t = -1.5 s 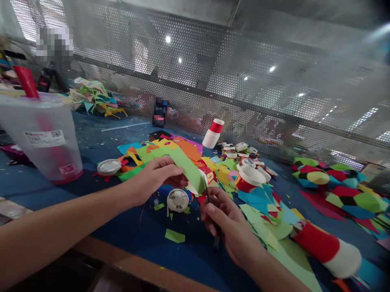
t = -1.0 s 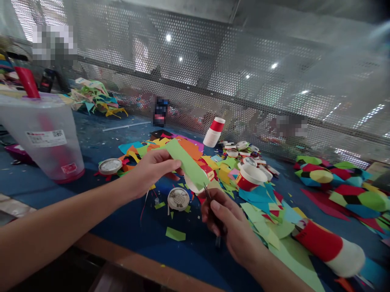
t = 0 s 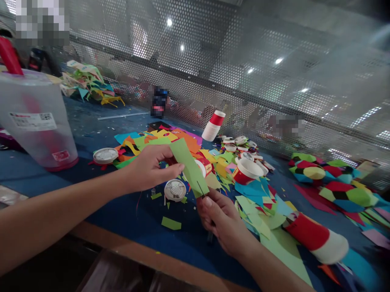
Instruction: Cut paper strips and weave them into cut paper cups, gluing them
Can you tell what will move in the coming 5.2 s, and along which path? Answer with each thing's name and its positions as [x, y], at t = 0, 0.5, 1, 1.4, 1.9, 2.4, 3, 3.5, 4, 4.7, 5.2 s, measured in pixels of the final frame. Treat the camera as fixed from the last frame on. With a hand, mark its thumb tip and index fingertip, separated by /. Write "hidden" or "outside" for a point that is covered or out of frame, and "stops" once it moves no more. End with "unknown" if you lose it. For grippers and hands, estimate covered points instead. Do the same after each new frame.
light green paper strip: [190, 168] [189, 169] [191, 174] [191, 177] [196, 192] [196, 189] [199, 204] [199, 200] [198, 214] [199, 206] [204, 203]
small dark scissors: [203, 196] [201, 197] [203, 197] [201, 197] [199, 201] [200, 197] [200, 199] [201, 198] [197, 193] [199, 189] [206, 185]
left hand: [183, 165]/[190, 168] [183, 166]/[189, 168] [186, 172]/[187, 176] [185, 177]/[188, 179] [188, 187]/[187, 193] [188, 188]/[189, 194] [189, 200]/[190, 207] [191, 192]/[190, 208] [193, 202]/[188, 219] [196, 195]/[193, 216] [194, 190]/[186, 203]
right hand: [201, 195]/[198, 205] [198, 197]/[197, 209] [201, 196]/[196, 205] [198, 195]/[194, 204] [195, 199]/[189, 204] [197, 196]/[194, 210] [195, 199]/[190, 208] [196, 196]/[188, 205] [195, 197]/[188, 211] [195, 189]/[193, 212] [209, 187]/[197, 197]

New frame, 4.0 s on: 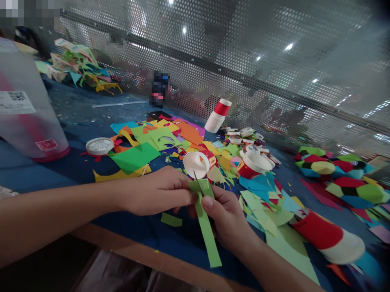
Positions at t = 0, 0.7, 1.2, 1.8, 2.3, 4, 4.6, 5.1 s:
light green paper strip: [202, 213] [203, 204] [208, 201] [200, 166] [204, 164] [207, 171] [222, 165] [203, 174]
small dark scissors: [200, 190] [203, 185] [211, 180] [228, 177] [234, 175] [243, 173] [253, 171] [238, 168]
left hand: [196, 199]/[190, 218] [200, 192]/[195, 214] [197, 185]/[188, 200] [197, 169]/[199, 153] [196, 164]/[188, 134] unknown
right hand: [199, 194]/[190, 208] [199, 186]/[195, 210] [215, 184]/[200, 193] [211, 180]/[217, 188] [217, 176]/[223, 186] [225, 172]/[230, 183] [236, 166]/[240, 182] [222, 171]/[224, 180]

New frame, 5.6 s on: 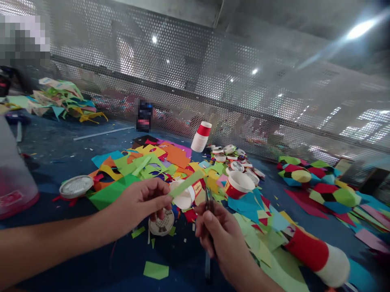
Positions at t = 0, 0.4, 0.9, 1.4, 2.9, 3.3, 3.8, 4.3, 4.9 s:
light green paper strip: [186, 184] [195, 211] [193, 200] [189, 191] [188, 212] [187, 198] [182, 194] [183, 208] [166, 229]
small dark scissors: [208, 203] [204, 207] [204, 213] [203, 209] [207, 211] [210, 208] [214, 201] [210, 203] [197, 213]
left hand: [174, 199]/[165, 198] [175, 214]/[170, 215] [174, 203]/[170, 203] [174, 200]/[168, 199] [175, 214]/[172, 214] [174, 202]/[173, 193] [168, 190]/[176, 184] [170, 204]/[173, 198] [156, 216]/[162, 215]
right hand: [203, 205]/[196, 213] [203, 207]/[193, 223] [203, 207]/[192, 217] [202, 208]/[191, 217] [205, 213]/[197, 228] [210, 205]/[199, 217] [200, 201]/[202, 204] [197, 206]/[199, 213] [187, 221]/[190, 226]

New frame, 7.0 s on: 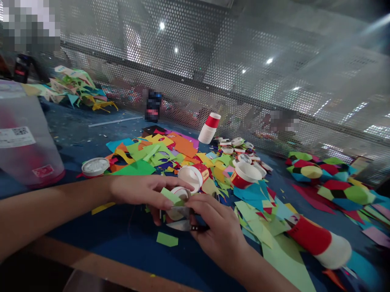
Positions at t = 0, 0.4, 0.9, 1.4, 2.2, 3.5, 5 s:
light green paper strip: [171, 196] [173, 197] [173, 201] [180, 197] [185, 197] [179, 198] [182, 197]
small dark scissors: [188, 226] [188, 226] [187, 228] [192, 223] [210, 194] [212, 193] [216, 192]
left hand: [174, 214]/[196, 191] [170, 210]/[196, 191] [170, 211]/[193, 193] [175, 201]/[192, 185] [181, 200]/[193, 184] [175, 212]/[193, 183] [175, 209]/[193, 182]
right hand: [196, 212]/[184, 212] [197, 211]/[185, 210] [195, 213]/[184, 212] [202, 210]/[188, 206] [199, 199]/[201, 199] [197, 198]/[201, 197] [201, 196]/[203, 194]

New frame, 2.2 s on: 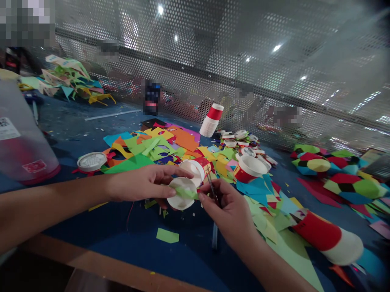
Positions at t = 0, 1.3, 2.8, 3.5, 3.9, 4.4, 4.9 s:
left hand: [181, 196]/[194, 179] [175, 209]/[194, 177] [175, 206]/[194, 176] [175, 196]/[192, 180] stops

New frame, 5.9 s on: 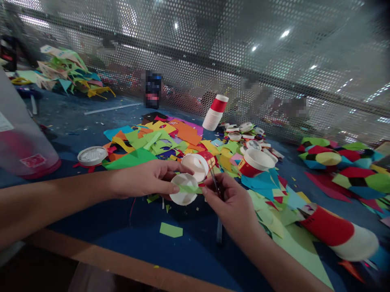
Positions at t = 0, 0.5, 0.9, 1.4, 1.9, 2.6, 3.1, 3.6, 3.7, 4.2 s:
light green paper strip: [189, 190] [183, 186] [194, 183] [191, 175] [185, 193] [188, 205] [188, 204] [190, 208] [189, 203] [189, 180]
small dark scissors: [216, 183] [219, 182] [232, 178] [232, 177] [199, 185] [198, 188] [200, 187] [204, 186] [210, 188] [204, 190]
cut white paper cup bottom: [183, 189] [185, 187] [183, 183] [174, 190] stops
left hand: [185, 193]/[193, 176] [179, 204]/[195, 169] [178, 195]/[193, 167] [186, 177]/[185, 170] [192, 181]/[187, 165] [194, 194]/[181, 177] [195, 193]/[179, 177] [198, 195]/[182, 179] [195, 189]/[183, 179] [184, 180]/[190, 159]
right hand: [202, 188]/[206, 187] [204, 186]/[207, 185] [213, 186]/[217, 183] [211, 181]/[217, 181] [193, 191]/[186, 190] [195, 195]/[192, 203] [197, 194]/[192, 202] [202, 188]/[197, 206] stops

